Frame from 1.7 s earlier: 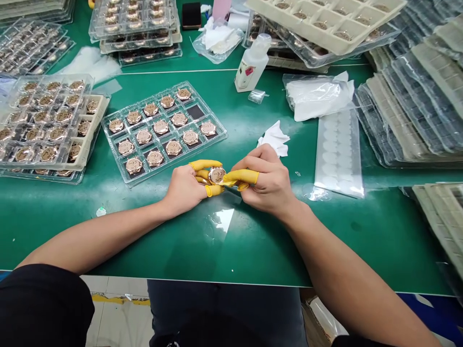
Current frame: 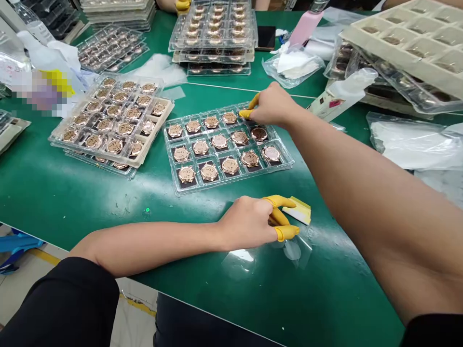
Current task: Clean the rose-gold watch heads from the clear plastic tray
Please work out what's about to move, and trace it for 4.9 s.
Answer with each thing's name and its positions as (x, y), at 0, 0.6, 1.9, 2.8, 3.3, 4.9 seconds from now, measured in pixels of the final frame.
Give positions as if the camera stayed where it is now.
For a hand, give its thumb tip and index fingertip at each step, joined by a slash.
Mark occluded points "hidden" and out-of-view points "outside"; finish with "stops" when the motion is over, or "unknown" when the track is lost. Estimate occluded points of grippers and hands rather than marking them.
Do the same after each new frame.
rose-gold watch head: hidden (315, 229) (300, 237) (296, 236) (303, 236) (320, 231)
small yellow pad: (298, 210) hidden (214, 128) (202, 147) (287, 192) (307, 201)
left hand: (299, 233)/(293, 217) (304, 242)/(296, 204) (297, 254)/(311, 234) (294, 254)/(311, 232) (297, 252)/(308, 227) (300, 245)/(296, 211)

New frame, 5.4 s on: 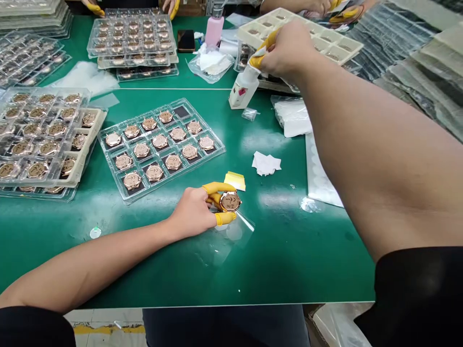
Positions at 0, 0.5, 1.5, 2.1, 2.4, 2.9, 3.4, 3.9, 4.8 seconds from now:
rose-gold watch head: (229, 201) (229, 199) (226, 195) (225, 192) (227, 199) (230, 203) (227, 195) stops
white wiping cloth: (260, 60) (258, 95) (251, 202) (272, 174) (275, 170) (271, 170) (269, 175) (251, 179) (251, 180)
left hand: (236, 218)/(236, 192) (235, 216)/(234, 190) (231, 214)/(231, 187) (234, 209)/(226, 181) (234, 213)/(230, 187) (239, 219)/(232, 191) (235, 213)/(229, 186) (234, 211)/(234, 185) (233, 211)/(234, 185)

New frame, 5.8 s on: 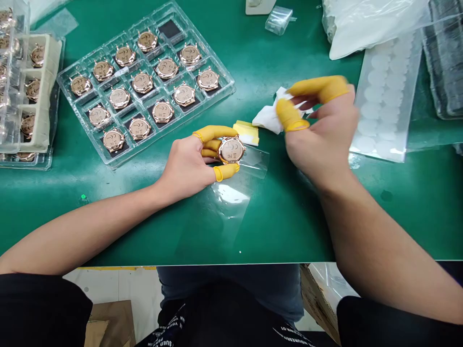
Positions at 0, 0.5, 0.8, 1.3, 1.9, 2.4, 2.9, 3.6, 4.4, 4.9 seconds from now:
rose-gold watch head: (231, 149) (231, 151) (231, 150) (228, 153) (230, 152) (231, 155) (234, 153) (174, 33) (166, 27) (166, 27)
rose-gold watch head: (147, 40) (147, 40) (147, 40) (147, 40) (147, 40) (147, 40) (147, 40) (147, 40) (145, 26) (232, 155)
small yellow pad: (247, 133) (253, 117) (307, 90) (247, 152) (257, 138) (234, 170) (251, 104) stops
white wiping cloth: (273, 113) (275, 144) (275, 144) (275, 144) (275, 144) (275, 144) (275, 144) (275, 144) (275, 144) (271, 142)
right hand: (271, 106)/(278, 99) (248, 118)/(267, 116) (280, 110)/(296, 96) (239, 162)/(244, 157) (252, 144)/(247, 146) (249, 164)/(236, 176) (240, 141)/(241, 113) (169, 21)/(176, 14) (145, 37)/(140, 7) (212, 163)/(223, 132)

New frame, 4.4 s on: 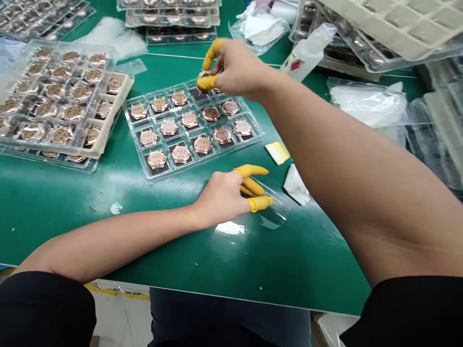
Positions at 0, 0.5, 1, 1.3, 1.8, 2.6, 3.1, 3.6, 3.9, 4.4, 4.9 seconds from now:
rose-gold watch head: (205, 79) (267, 191) (260, 181) (258, 179) (258, 182) (260, 179) (266, 186) (261, 179) stops
white wiping cloth: (296, 185) (296, 184) (296, 182) (270, 191) (284, 192) (286, 170) (287, 171) (287, 174) (285, 176) (285, 171) (298, 166)
left hand: (271, 203)/(269, 179) (274, 212)/(272, 180) (268, 201)/(264, 173) (266, 202)/(263, 171) (267, 202)/(264, 173) (272, 199)/(265, 169) (274, 208)/(273, 175) (277, 202)/(265, 169) (269, 201)/(265, 171) stops
right hand: (203, 86)/(207, 68) (257, 195)/(258, 168) (293, 187)/(290, 187) (267, 183)/(263, 178) (269, 181)/(267, 179) (288, 166)/(286, 158) (287, 186)/(285, 181) (287, 179)/(292, 180) (288, 175)/(290, 173) (281, 186)/(285, 187) (268, 185)/(269, 187)

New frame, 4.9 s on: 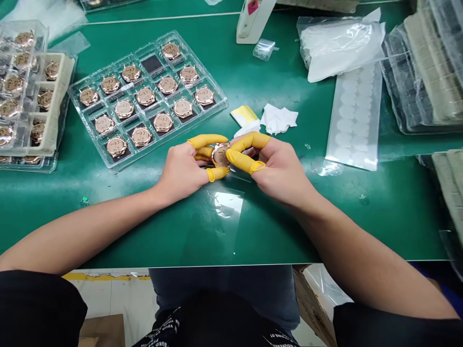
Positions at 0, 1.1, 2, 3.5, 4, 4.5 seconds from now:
small yellow pad: (245, 116) (245, 116) (243, 114) (239, 146) (216, 171) (226, 160)
right hand: (218, 155)/(228, 157) (221, 154)/(227, 153) (242, 124)/(254, 124) (235, 153)/(239, 154) (233, 168)/(212, 173) (238, 158)/(219, 160)

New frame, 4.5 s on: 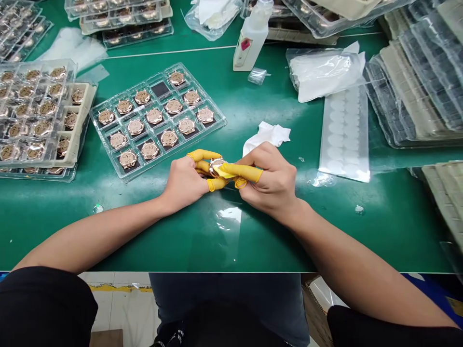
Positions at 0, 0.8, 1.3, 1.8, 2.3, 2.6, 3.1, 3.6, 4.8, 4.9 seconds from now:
rose-gold watch head: (218, 168) (220, 169) (220, 169) (220, 169) (222, 168) (225, 169) (169, 81) (157, 88) stops
rose-gold watch head: (143, 97) (143, 97) (143, 97) (143, 97) (143, 97) (143, 97) (143, 97) (143, 101) (226, 174) (228, 175)
small yellow pad: (226, 172) (229, 178) (248, 152) (238, 170) (243, 124) stops
left hand: (227, 185)/(222, 160) (227, 187)/(224, 162) (227, 185)/(225, 161) (228, 187)/(226, 162) (225, 183)/(229, 157) (226, 183)/(231, 157) (225, 182)/(231, 169) (225, 182)/(231, 169) (227, 189)/(226, 161) (227, 190)/(227, 163)
right hand: (237, 170)/(218, 172) (236, 172)/(222, 179) (245, 157)/(244, 158) (234, 170)/(227, 159) (225, 172)/(225, 147) (224, 173)/(227, 150) (167, 90)/(171, 81) (143, 103)/(151, 94) (221, 176)/(223, 151) (222, 176)/(222, 152)

